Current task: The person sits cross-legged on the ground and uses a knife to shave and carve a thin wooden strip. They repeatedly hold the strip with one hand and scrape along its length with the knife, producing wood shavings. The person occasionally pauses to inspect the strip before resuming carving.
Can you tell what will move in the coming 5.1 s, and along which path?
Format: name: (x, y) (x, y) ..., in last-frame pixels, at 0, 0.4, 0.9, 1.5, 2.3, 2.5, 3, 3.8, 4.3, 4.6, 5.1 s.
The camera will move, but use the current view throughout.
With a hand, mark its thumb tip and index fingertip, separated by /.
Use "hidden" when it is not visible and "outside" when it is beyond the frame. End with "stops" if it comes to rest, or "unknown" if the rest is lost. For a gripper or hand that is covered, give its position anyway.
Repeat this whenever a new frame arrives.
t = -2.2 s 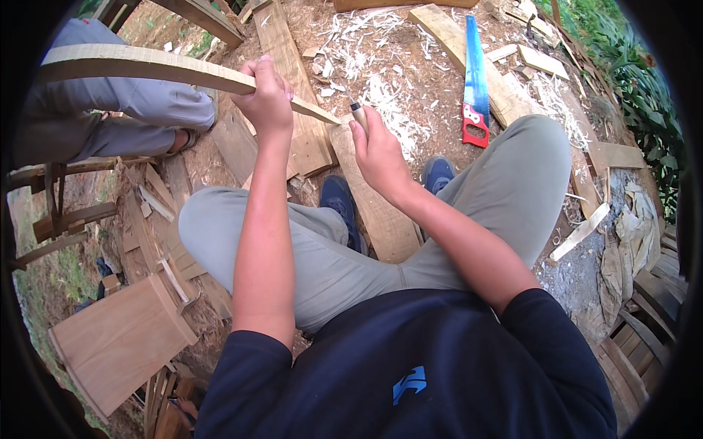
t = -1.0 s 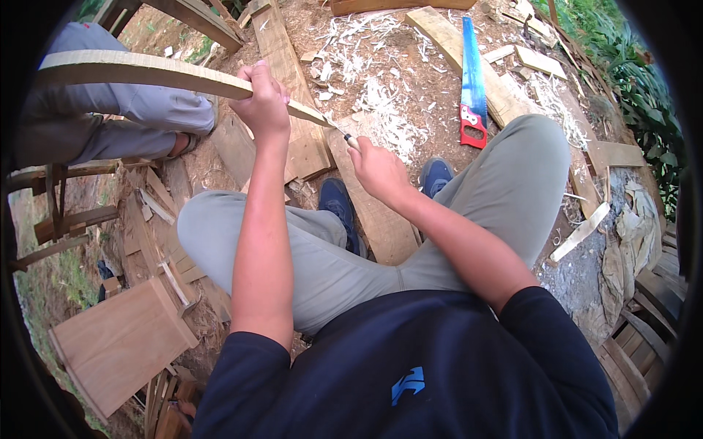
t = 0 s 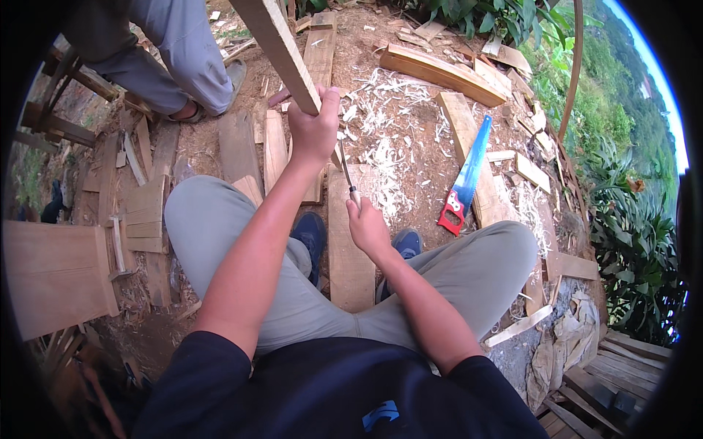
long curved wooden strip: (294, 75) (305, 78) (308, 76) (313, 77) (306, 73) (288, 72) (301, 71) (297, 70) (289, 74) (284, 71) (295, 74)
carving knife with wooden handle: (353, 189) (354, 183) (359, 178) (354, 189) (354, 190) (367, 171) (358, 191) (356, 190) (358, 196) (353, 189) (355, 200)
right hand: (354, 195)/(361, 197) (360, 191)/(355, 200) (363, 188)/(358, 198) (356, 200)/(362, 207) (354, 202)/(362, 207) (366, 185)/(363, 195) (358, 200)/(363, 205) (357, 200)/(357, 208) (361, 202)/(367, 200) (358, 198)/(352, 211) (353, 210)/(362, 214)

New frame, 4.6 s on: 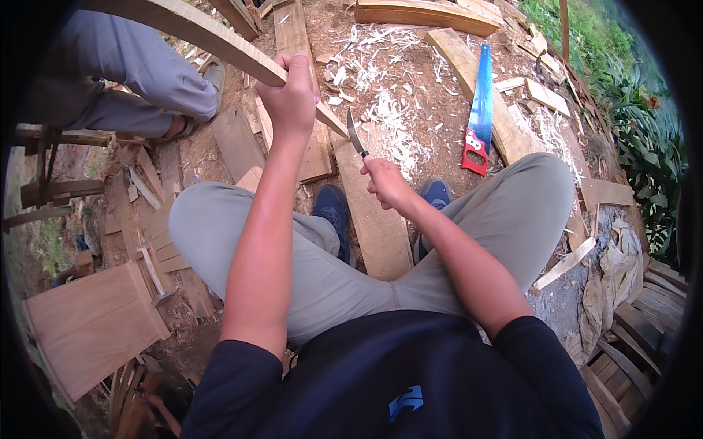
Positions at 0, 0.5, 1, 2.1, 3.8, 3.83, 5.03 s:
long curved wooden strip: (242, 55) (253, 53) (249, 56) (251, 63) (252, 58) (252, 57) (257, 56)
carving knife with wooden handle: (362, 151) (367, 162) (396, 125) (365, 154) stops
left hand: (304, 52)/(303, 76) (313, 52)/(311, 76) (312, 53)/(308, 78) (314, 59)/(306, 84) (315, 56)/(311, 81) (315, 56)/(311, 81) (321, 56)/(318, 83)
right hand: (369, 159)/(367, 174) (368, 173)/(379, 175) (379, 149)/(384, 146) (366, 162)/(371, 161) (370, 164)/(378, 169) stops

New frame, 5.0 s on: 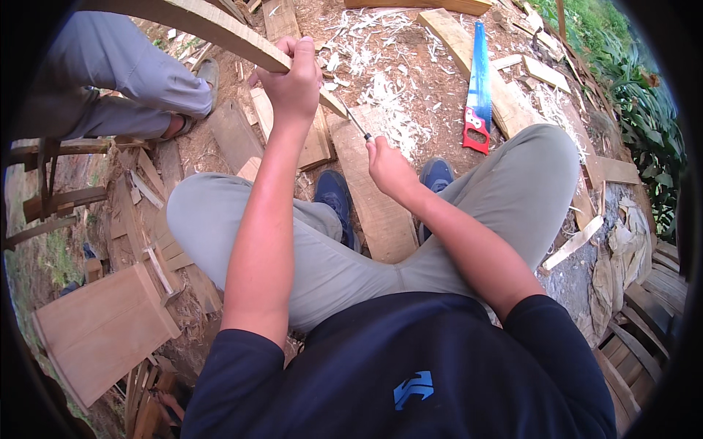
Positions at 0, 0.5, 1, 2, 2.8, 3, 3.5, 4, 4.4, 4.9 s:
long curved wooden strip: (244, 43) (261, 41) (257, 43) (243, 47) (244, 46) (239, 49) (244, 44) (240, 43) (244, 44) (244, 49)
carving knife with wooden handle: (366, 134) (368, 130) (383, 106) (370, 140) (370, 109) (363, 128) (364, 124) (361, 123) (367, 112) (367, 109)
right hand: (369, 144)/(379, 148) (375, 145)/(382, 147) (371, 128)/(376, 136) (374, 147)/(382, 152) (369, 127)/(377, 131) (368, 141)/(376, 142) (368, 140)/(374, 141) (367, 134)/(373, 138) (370, 132)/(374, 138) (369, 127)/(373, 133)

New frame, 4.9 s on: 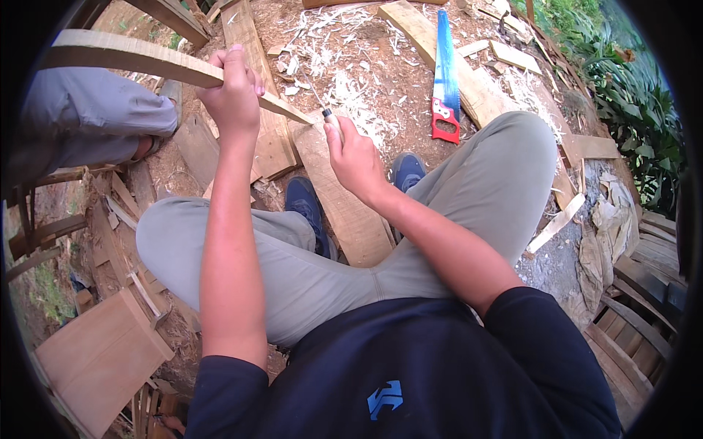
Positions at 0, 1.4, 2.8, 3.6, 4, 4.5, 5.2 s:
long curved wooden strip: (189, 68) (194, 57) (194, 60) (200, 62) (198, 58) (196, 64) (204, 67)
carving knife with wooden handle: (326, 111) (335, 103) (334, 134) (343, 111) (331, 141) (334, 135) (338, 142)
left hand: (239, 45)/(241, 70) (250, 42)/(250, 69) (253, 43)/(258, 66) (259, 44)/(257, 74) (256, 41)/(258, 67) (254, 45)/(256, 70) (271, 50)/(266, 79)
right hand: (330, 130)/(336, 135) (335, 126)/(339, 135) (345, 136)/(337, 157) (339, 136)/(347, 141) (337, 147)/(335, 168) (338, 145)/(349, 154) (339, 148)/(350, 154)

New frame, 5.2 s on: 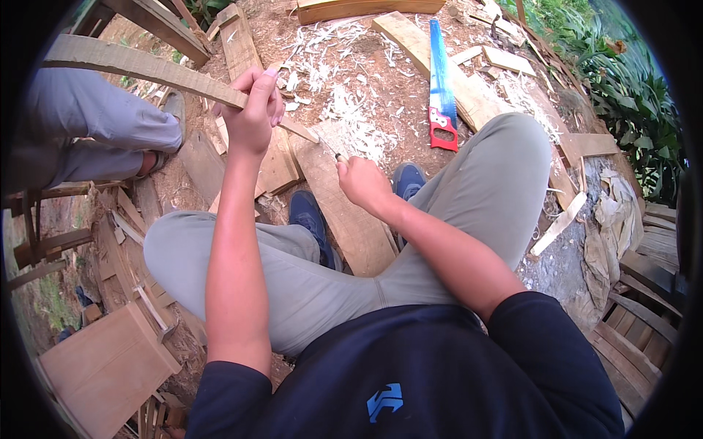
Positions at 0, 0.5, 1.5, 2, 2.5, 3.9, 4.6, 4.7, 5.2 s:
long curved wooden strip: (207, 86) (209, 89) (210, 85) (222, 79) (217, 83) (246, 78) (241, 84) (239, 84) (229, 85)
carving knife with wooden handle: (337, 156) (328, 149) (333, 151) (342, 123) (331, 146) (344, 126) (337, 145) (344, 124) (338, 150)
left hand: (269, 69)/(265, 96) (270, 73)/(271, 100) (273, 77)/(285, 95) (279, 77)/(291, 94) (272, 79)/(286, 95) (283, 68)/(296, 84) (275, 70)/(290, 84) (270, 69)/(285, 82) (268, 72)/(283, 85)
right hand: (338, 161)/(349, 167) (335, 164)/(345, 170) (338, 161)/(349, 162) (338, 150)/(345, 155) (336, 158)/(349, 166) (339, 153)/(346, 163) (344, 151)/(349, 163) (345, 146)/(350, 153) (345, 156)/(340, 176)

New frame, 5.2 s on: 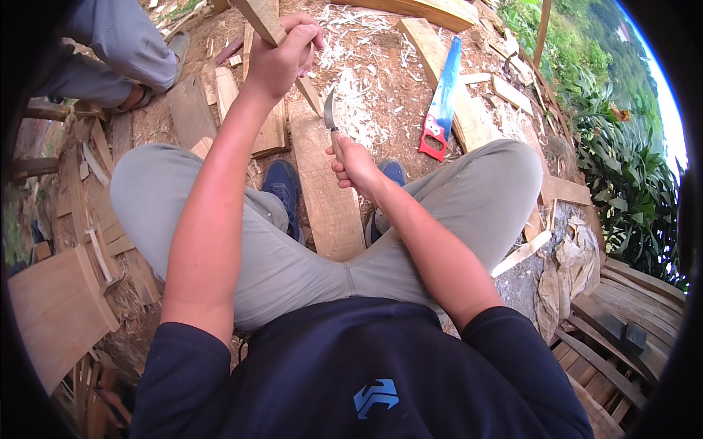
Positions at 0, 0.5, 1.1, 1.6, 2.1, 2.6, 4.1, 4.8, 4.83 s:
long curved wooden strip: (266, 24) (274, 22) (261, 22) (248, 17) (247, 20) (250, 17) (234, 1) (210, 5) (211, 6)
carving knife with wooden handle: (334, 128) (336, 140) (349, 106) (341, 139) (343, 108) (348, 112) (333, 125) (336, 112) (335, 111)
left hand: (310, 26)/(319, 43) (319, 28)/(326, 47) (314, 31)/(321, 48) (309, 27)/(317, 45) (305, 28)/(315, 44) (308, 25)/(316, 42) outside/(278, 14) outside/(250, 8) outside/(251, 9)
right hand: (341, 135)/(329, 154) (340, 149)/(347, 158) (342, 128)/(344, 138) (342, 141)/(349, 149) (340, 128)/(345, 138) (345, 129)/(345, 144) (336, 133)/(340, 144) (340, 122)/(344, 136) (339, 122)/(343, 136)

